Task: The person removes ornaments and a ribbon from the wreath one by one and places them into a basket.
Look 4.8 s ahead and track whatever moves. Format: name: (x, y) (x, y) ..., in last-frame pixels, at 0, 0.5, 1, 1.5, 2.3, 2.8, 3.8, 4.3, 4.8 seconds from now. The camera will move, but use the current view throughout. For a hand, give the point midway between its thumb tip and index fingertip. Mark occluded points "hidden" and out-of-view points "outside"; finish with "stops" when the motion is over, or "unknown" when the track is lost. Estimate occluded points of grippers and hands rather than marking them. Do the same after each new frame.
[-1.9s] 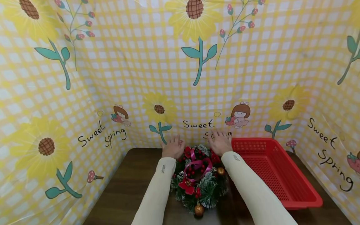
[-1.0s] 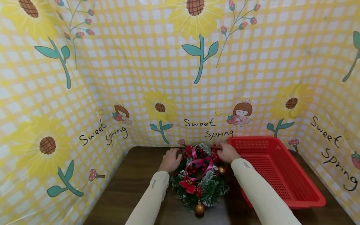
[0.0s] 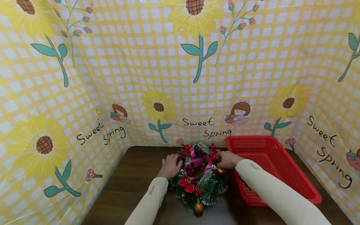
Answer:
small gold ball ornament: (220, 170) (220, 171) hidden hidden (224, 170) (219, 166) (210, 158) stops
right hand: (211, 162) (210, 168) (208, 168) (208, 168) (211, 168) (204, 164) (202, 163) (198, 162) (197, 160)

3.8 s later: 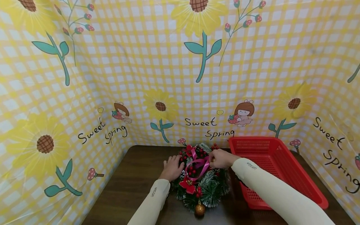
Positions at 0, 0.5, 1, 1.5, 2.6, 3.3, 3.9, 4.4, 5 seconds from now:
left hand: (177, 158) (178, 159) (177, 159) (178, 158) (199, 169) (193, 160) (200, 163) stops

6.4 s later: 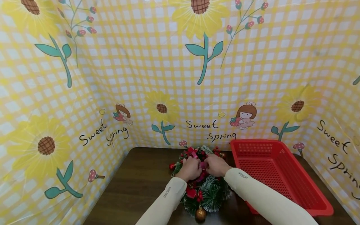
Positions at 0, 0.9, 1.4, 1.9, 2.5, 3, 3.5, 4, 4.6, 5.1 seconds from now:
small gold ball ornament: hidden hidden hidden (217, 150) (238, 144) (254, 150) (261, 158) (260, 165) (247, 173) (247, 173)
left hand: (193, 168) (197, 162) (195, 160) (185, 162) (182, 164) stops
right hand: (200, 168) (199, 162) (200, 156) (211, 147) (230, 141) (248, 145) (255, 153) (255, 155) (251, 155) (231, 158)

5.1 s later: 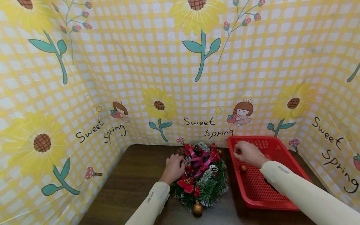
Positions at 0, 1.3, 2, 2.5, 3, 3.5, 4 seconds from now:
larger gold ball ornament: (197, 208) (197, 208) (197, 208) (196, 207) (199, 204) (201, 195) (201, 180)
left hand: (179, 162) (181, 168) stops
right hand: (228, 154) (196, 191) (193, 200) (191, 195) (192, 197) (193, 193) (193, 178)

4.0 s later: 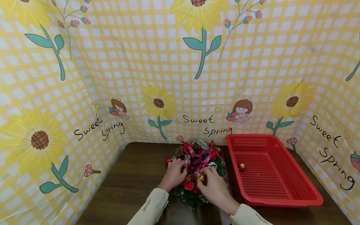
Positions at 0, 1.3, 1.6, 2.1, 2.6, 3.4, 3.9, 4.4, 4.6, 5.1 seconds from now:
larger gold ball ornament: (201, 178) (208, 167) (213, 161) (226, 153) (245, 151) (269, 159) (268, 168) (261, 183) stops
left hand: (181, 168) (181, 168) (181, 168) (181, 168) (181, 168) (181, 168) (181, 168) (181, 168) (181, 168) (177, 158)
right hand: (192, 175) (199, 164) (203, 159) (217, 151) (236, 148) (261, 161) (262, 168) (261, 165) (255, 160) (227, 158)

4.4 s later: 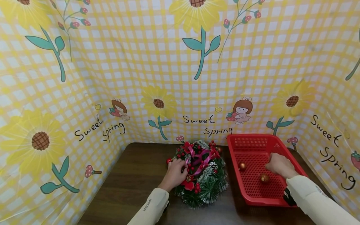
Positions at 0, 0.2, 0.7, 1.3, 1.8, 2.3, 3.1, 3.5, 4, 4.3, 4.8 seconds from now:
decorated green Christmas wreath: (198, 173) (198, 173) (198, 173) (198, 172) (197, 172) (198, 173) (194, 173) (194, 173) (193, 172) stops
left hand: (181, 168) (181, 168) (177, 158) (174, 152) (171, 154) (170, 159) (168, 147) (171, 152) (168, 157) (166, 161) (161, 155)
right hand: (261, 165) (256, 160) (227, 158) (198, 187) (199, 192) (204, 187) (204, 187) (200, 191) (205, 183) (206, 175) (209, 175)

